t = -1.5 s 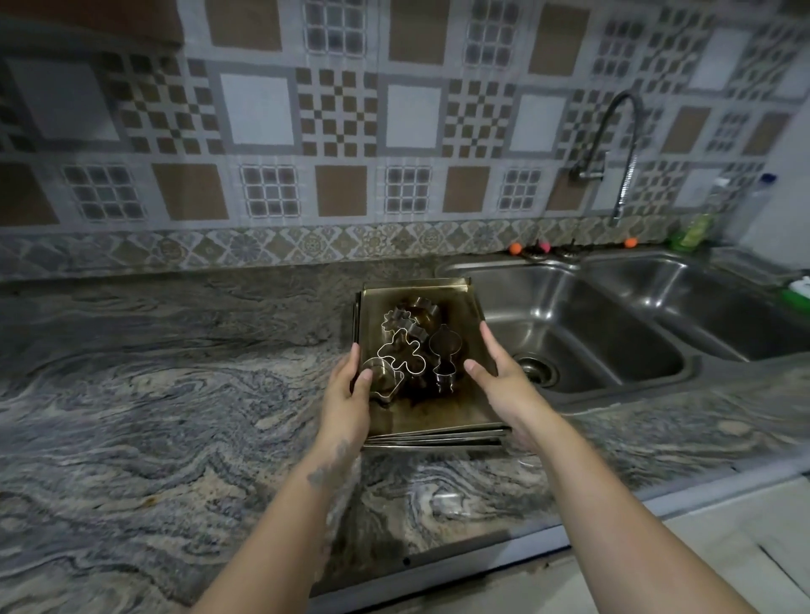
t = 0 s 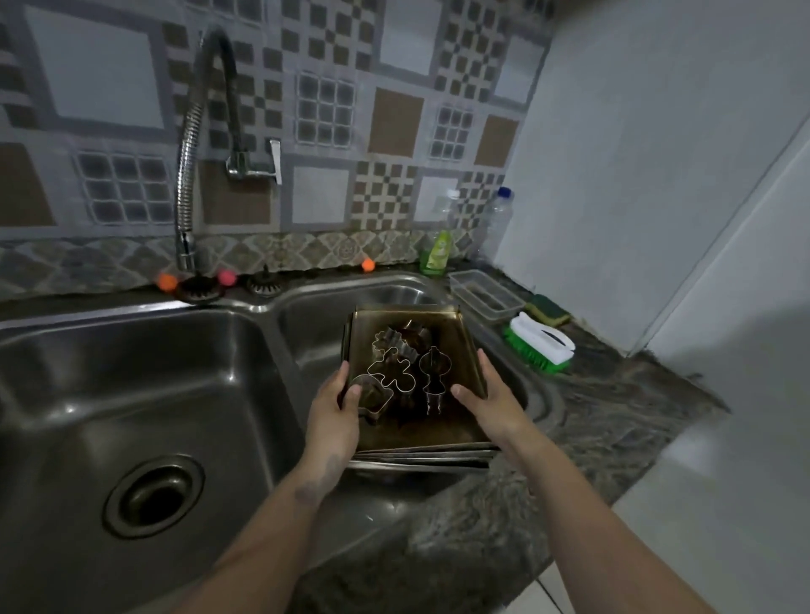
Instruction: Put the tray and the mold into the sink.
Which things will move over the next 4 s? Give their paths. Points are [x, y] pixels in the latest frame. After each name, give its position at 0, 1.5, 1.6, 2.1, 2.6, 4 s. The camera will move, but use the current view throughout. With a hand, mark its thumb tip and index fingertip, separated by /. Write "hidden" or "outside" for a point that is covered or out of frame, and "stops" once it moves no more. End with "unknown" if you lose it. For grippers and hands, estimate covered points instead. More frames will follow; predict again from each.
stained metal baking tray: [413, 380] [396, 413] stops
bunch of metal cookie cutter molds: [401, 371] [387, 407] [386, 406] [383, 410] [379, 410] [412, 351]
left hand: [355, 385]/[344, 359] [388, 428]/[348, 419] [393, 434]/[346, 417] [395, 448]/[370, 376] [392, 435]/[367, 384] [426, 358]/[404, 331]
right hand: [453, 385]/[478, 348] [419, 409]/[421, 379] [417, 407]/[421, 378] [399, 424]/[380, 378] [392, 417]/[381, 394] [423, 355]/[409, 325]

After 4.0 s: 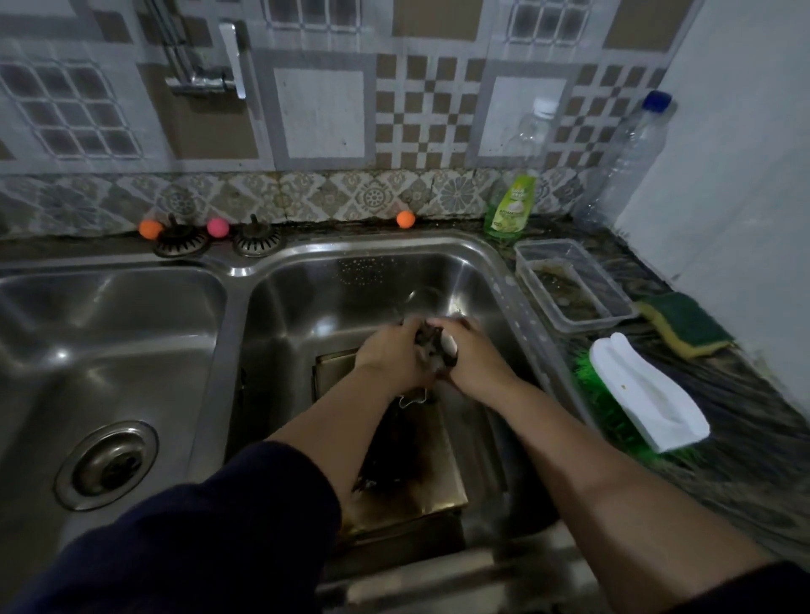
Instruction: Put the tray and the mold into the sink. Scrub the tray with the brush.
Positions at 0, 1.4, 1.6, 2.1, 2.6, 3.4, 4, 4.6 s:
stained metal baking tray: [390, 439] [389, 434] [387, 433] [406, 372] [447, 344] [446, 296] [428, 290] [406, 269]
white scrub brush with green bristles: [642, 396] [642, 396] [642, 396] [642, 396] [642, 396] [593, 265] [564, 256] [387, 245]
left hand: [439, 372]/[422, 323] [354, 424]/[330, 375] [356, 420]/[326, 377] [338, 352]/[333, 324] [378, 315]/[361, 264] [381, 277]/[379, 218] [364, 277]/[357, 223] [345, 250]/[333, 194]
right hand: [434, 368]/[426, 318] [422, 402]/[441, 375] [418, 394]/[434, 372] [463, 349]/[464, 320] [540, 317]/[541, 288] [576, 256]/[591, 206] [548, 249]/[566, 203] [400, 272]/[378, 198]

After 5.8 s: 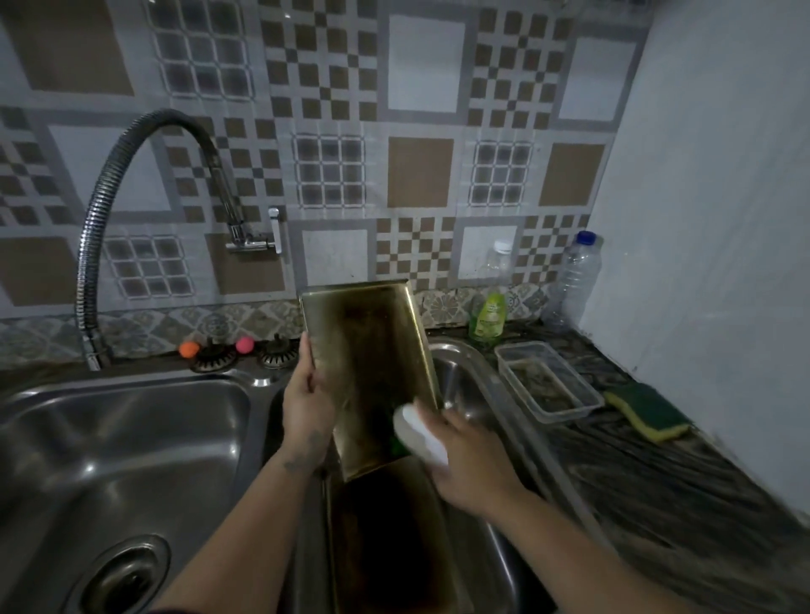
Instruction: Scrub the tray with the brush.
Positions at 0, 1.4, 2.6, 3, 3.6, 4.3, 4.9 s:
stained metal baking tray: [370, 375] [389, 444] [350, 346] [362, 355] [357, 319] [169, 497] [152, 569]
white scrub brush with green bristles: [421, 437] [478, 388] [384, 406] [418, 391] [382, 348] [269, 424] [256, 458]
left hand: [333, 370]/[311, 326] [336, 435]/[319, 397] [300, 348]/[282, 316] [323, 350]/[304, 311] [344, 391]/[359, 328] [127, 473]/[91, 437] [95, 571]/[64, 530]
right hand: [423, 457]/[416, 387] [452, 361]/[467, 344] [366, 432]/[369, 374] [409, 397]/[413, 350] [346, 277]/[376, 286] [214, 385]/[253, 370] [215, 467]/[225, 415]

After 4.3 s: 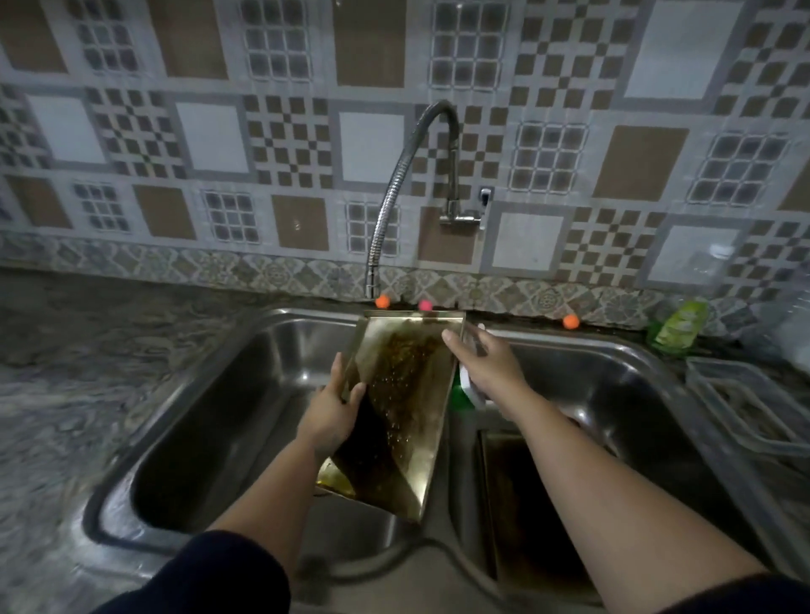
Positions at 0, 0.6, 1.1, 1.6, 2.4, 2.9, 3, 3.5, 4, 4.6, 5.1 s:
stained metal baking tray: [395, 408] [348, 463] [336, 466] stops
stained metal baking tray: [532, 513] [532, 513] [532, 513] [532, 513] [535, 516] [535, 515] [535, 517] [540, 520] [539, 513] [568, 517] [573, 527]
white scrub brush with green bristles: [470, 373] [429, 398] [433, 397] [581, 410] [742, 401] [737, 397] [736, 399] [735, 398] [736, 400] [724, 362] [594, 453]
left hand: [365, 382]/[340, 350] [315, 450]/[295, 415] [320, 438]/[312, 416] [490, 403]/[495, 391] [488, 482]/[485, 472] [487, 484]/[476, 471] [489, 485]/[472, 463] [504, 430]/[511, 426] [507, 416]/[515, 420] [519, 444]/[516, 404] [531, 485]/[526, 436]
right hand: [447, 329]/[462, 326] [416, 398]/[423, 360] [419, 396]/[424, 361] [562, 403]/[564, 376] [725, 395]/[723, 378] [720, 397]/[721, 376] [720, 398]/[720, 376] [717, 401]/[719, 373] [715, 400]/[719, 374] [701, 363]/[709, 334] [580, 455]/[584, 419]

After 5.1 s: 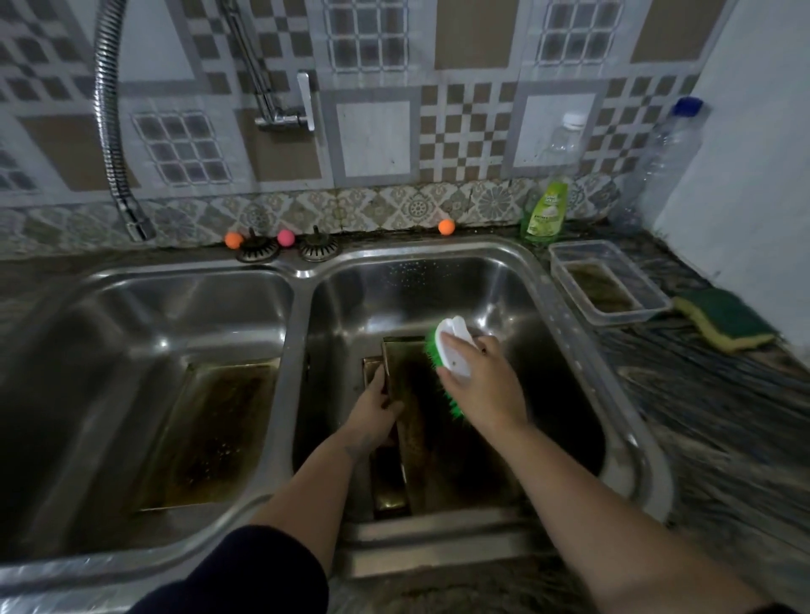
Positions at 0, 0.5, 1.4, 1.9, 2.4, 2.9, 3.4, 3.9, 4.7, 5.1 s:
stained metal baking tray: [449, 430] [398, 334] [414, 331] [457, 322] [448, 294] [422, 311] [352, 310] [264, 290] [264, 299] [274, 257]
white scrub brush with green bristles: [453, 361] [396, 350] [415, 252] [476, 250] [470, 261] [476, 252] [453, 234] [235, 323] [310, 233] [308, 263]
left hand: [402, 403]/[397, 356] [345, 307]/[322, 271] [343, 286]/[332, 247] [393, 275]/[383, 229] [419, 262]/[400, 210] [375, 298]/[367, 266] [287, 307]/[280, 287] [217, 301]/[193, 257] [205, 297]/[181, 248] [230, 276]/[194, 218]
right hand: [439, 366]/[444, 329] [388, 378]/[383, 326] [400, 252]/[404, 218] [463, 250]/[465, 220] [445, 217]/[457, 210] [447, 212]/[447, 199] [429, 198]/[454, 182] [215, 341]/[221, 293] [290, 221]/[305, 189] [262, 221]/[314, 208]

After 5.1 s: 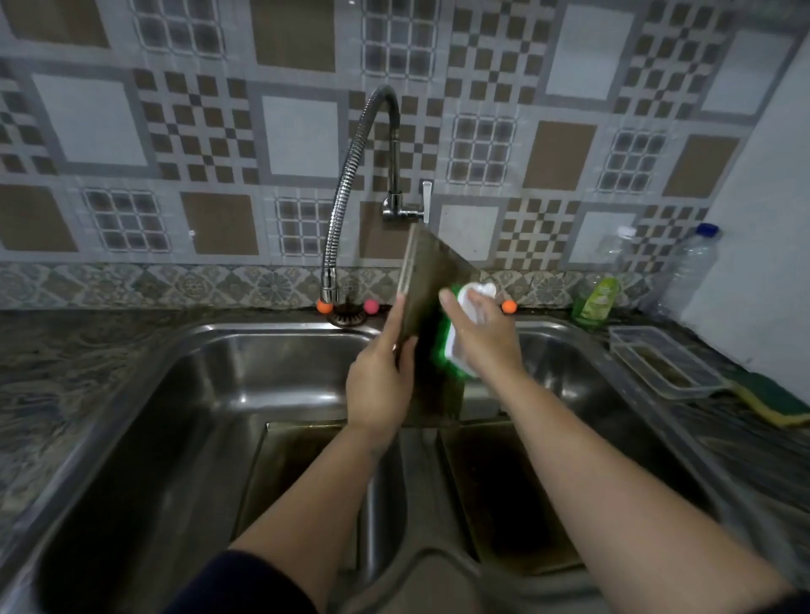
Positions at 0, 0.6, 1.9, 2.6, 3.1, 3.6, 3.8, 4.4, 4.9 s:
stained metal baking tray: [434, 323] [467, 298] [304, 496] stops
stained metal baking tray: [506, 494] [506, 494] [506, 494] [506, 494] [506, 494] [511, 497] [506, 496] [527, 470] [528, 417]
white scrub brush with green bristles: [466, 329] [517, 280] [390, 395] [420, 403] [599, 375] [667, 346] [652, 353] [657, 323] [543, 391]
left hand: [409, 336]/[395, 287] [431, 313]/[414, 284] [270, 479]/[240, 449] [347, 399]/[357, 382] [469, 462]/[467, 464] [472, 502]/[453, 493] [461, 490]/[446, 484] [502, 441]/[479, 412] [494, 402]/[487, 367]
right hand: [445, 293]/[464, 285] [501, 230]/[505, 228] [378, 397]/[380, 368] [407, 409]/[407, 366] [585, 376]/[579, 351] [658, 343]/[652, 327] [644, 352]/[635, 338] [649, 331]/[647, 312] [538, 398]/[534, 370]

